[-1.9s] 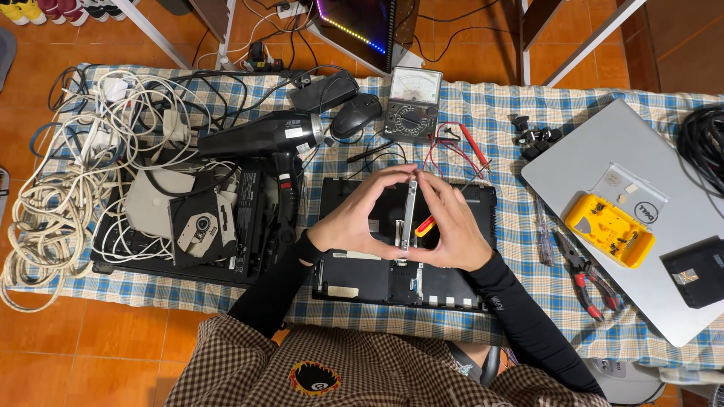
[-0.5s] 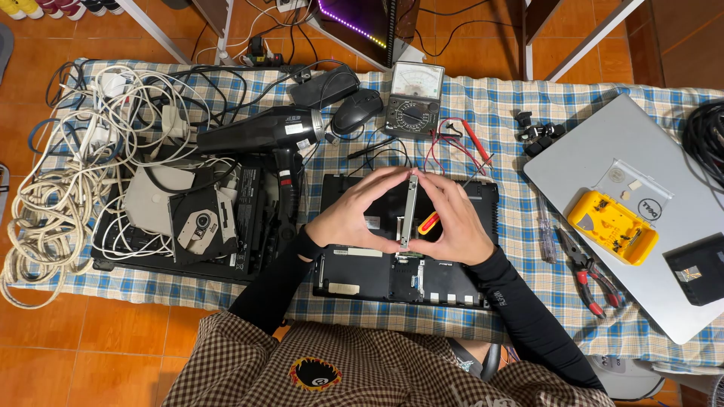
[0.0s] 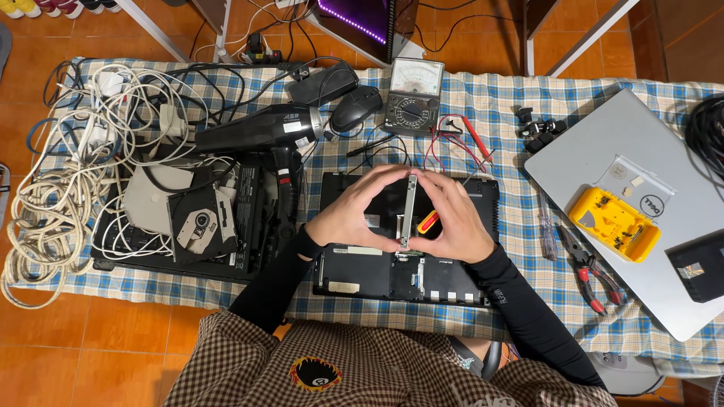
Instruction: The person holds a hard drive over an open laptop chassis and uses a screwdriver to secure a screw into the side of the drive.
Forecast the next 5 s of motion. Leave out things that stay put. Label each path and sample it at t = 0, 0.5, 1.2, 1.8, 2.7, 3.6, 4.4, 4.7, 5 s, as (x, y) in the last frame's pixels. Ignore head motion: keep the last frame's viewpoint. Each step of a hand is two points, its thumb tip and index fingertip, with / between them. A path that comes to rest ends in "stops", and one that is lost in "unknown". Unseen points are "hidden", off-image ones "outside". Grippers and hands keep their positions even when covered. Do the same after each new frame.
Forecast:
screwdriver with yellow and red handle: (429, 222) (425, 211) (425, 207) (422, 214) (424, 217) stops
right hand: (404, 245)/(418, 173) (402, 233)/(416, 164) (402, 235)/(415, 158) (399, 240)/(414, 170) stops

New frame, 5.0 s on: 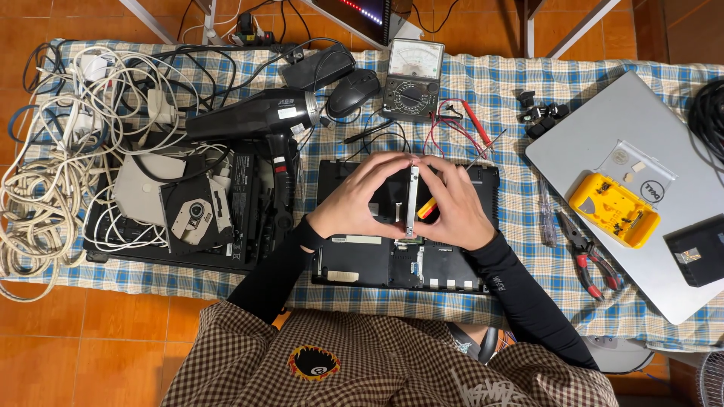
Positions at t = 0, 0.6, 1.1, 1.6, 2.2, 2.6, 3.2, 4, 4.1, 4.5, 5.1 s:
silver hard drive: (412, 200) (411, 201) (398, 177) (394, 189) (392, 191) (389, 190) (395, 190) (395, 186) (394, 184) (393, 186) (394, 177)
screwdriver with yellow and red handle: (428, 208) (428, 209) (461, 233) (512, 336) (494, 321) (472, 316) (477, 317) (491, 356) (475, 354) (455, 359) (493, 317)
left hand: (403, 238)/(411, 162) (405, 238)/(411, 161) (404, 220)/(387, 140) (400, 227)/(385, 142) (393, 227)/(384, 144) (391, 226)/(383, 143) (393, 226)/(386, 144) (399, 223)/(385, 140) (398, 223)/(384, 141) (398, 223)/(385, 139) (404, 215)/(380, 136)
right hand: (402, 227)/(418, 161) (404, 225)/(417, 160) (431, 241)/(445, 198) (471, 396)/(484, 379) (439, 398)/(454, 372) (421, 398)/(446, 374) (414, 402)/(443, 380) outside outside outside/(455, 405) (443, 303)/(445, 273)

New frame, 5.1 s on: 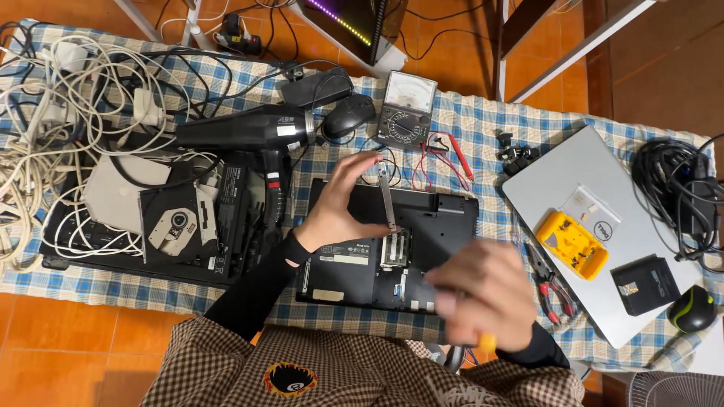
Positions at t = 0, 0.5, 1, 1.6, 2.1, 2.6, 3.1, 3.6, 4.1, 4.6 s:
silver hard drive: (387, 197) (383, 189) (387, 190) (387, 191) (386, 190) (385, 189) (384, 186) (382, 184) (390, 194) (403, 219)
screwdriver with yellow and red handle: (484, 337) (478, 212) (563, 200) (602, 192) (612, 197) (611, 200) (605, 197) (603, 194) (612, 203) (433, 202)
left hand: (392, 233)/(378, 158) (395, 227)/(372, 153) (399, 224)/(373, 153) (402, 222)/(370, 158) (402, 219)/(368, 159) (401, 217)/(366, 159) (401, 214)/(365, 157) (398, 211)/(364, 154) (403, 228)/(376, 156) (398, 257)/(394, 175)
right hand: (439, 323)/(441, 294) (461, 220)/(462, 181) (527, 189)/(549, 170) (594, 206)/(622, 186) (612, 218)/(637, 187) (612, 221)/(631, 192) (610, 218)/(621, 190) (606, 209)/(625, 181) (550, 200)/(571, 186) (410, 273)/(414, 171)

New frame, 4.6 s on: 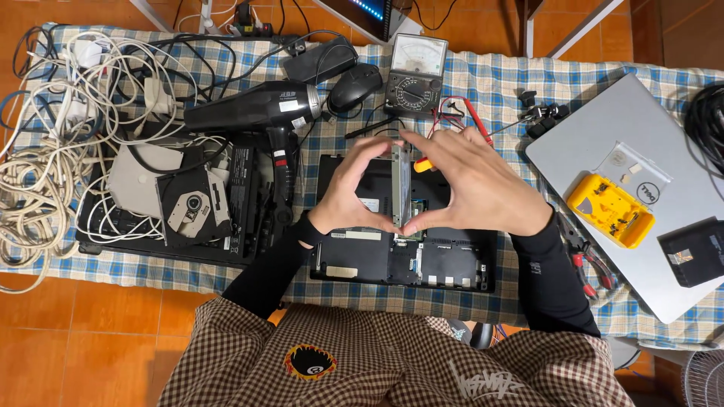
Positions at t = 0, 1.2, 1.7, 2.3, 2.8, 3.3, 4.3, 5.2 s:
right hand: (408, 241)/(405, 132) (406, 225)/(406, 136) stops

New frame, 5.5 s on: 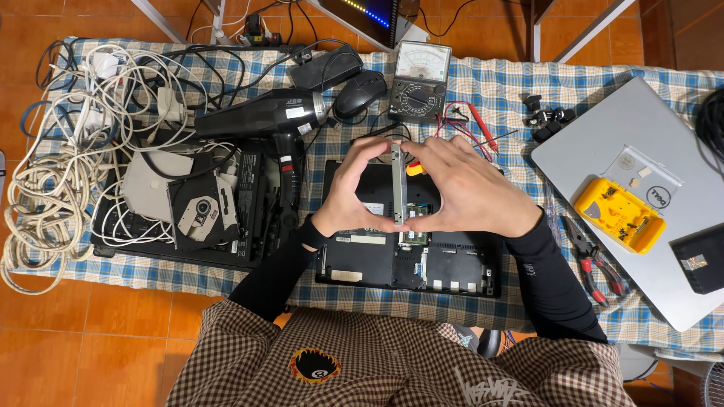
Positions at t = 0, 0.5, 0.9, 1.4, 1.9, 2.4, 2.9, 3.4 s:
screwdriver with yellow and red handle: (417, 168) (417, 168) (415, 165) (416, 165) (414, 169) (440, 161) (588, 148) (648, 138)
right hand: (408, 229)/(402, 144) (409, 229)/(403, 142) (407, 228)/(400, 140) (407, 228)/(400, 140) (409, 228)/(398, 141) (431, 204)/(424, 127) (551, 154)/(570, 113) (614, 140)/(677, 88)

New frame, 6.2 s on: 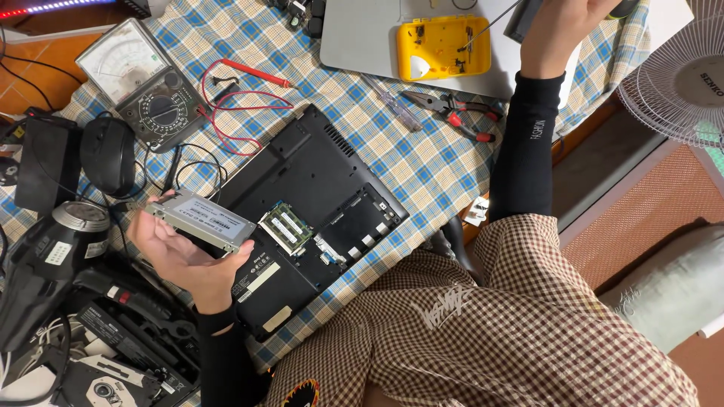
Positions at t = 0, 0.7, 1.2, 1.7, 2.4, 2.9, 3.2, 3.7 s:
silver hard drive: (204, 220) (203, 223) (207, 225) (206, 226) (209, 225) (229, 219) (210, 218) (198, 218)
screwdriver with yellow and red handle: (503, 15) (497, 12) (504, 7) (511, 2) outside outside outside outside
left hand: (256, 240)/(157, 206) (254, 238)/(157, 206) (256, 242)/(153, 206) (257, 240)/(155, 208) (257, 239)/(156, 209) (268, 230)/(177, 203) (256, 230)/(159, 211) (247, 222)/(144, 214)

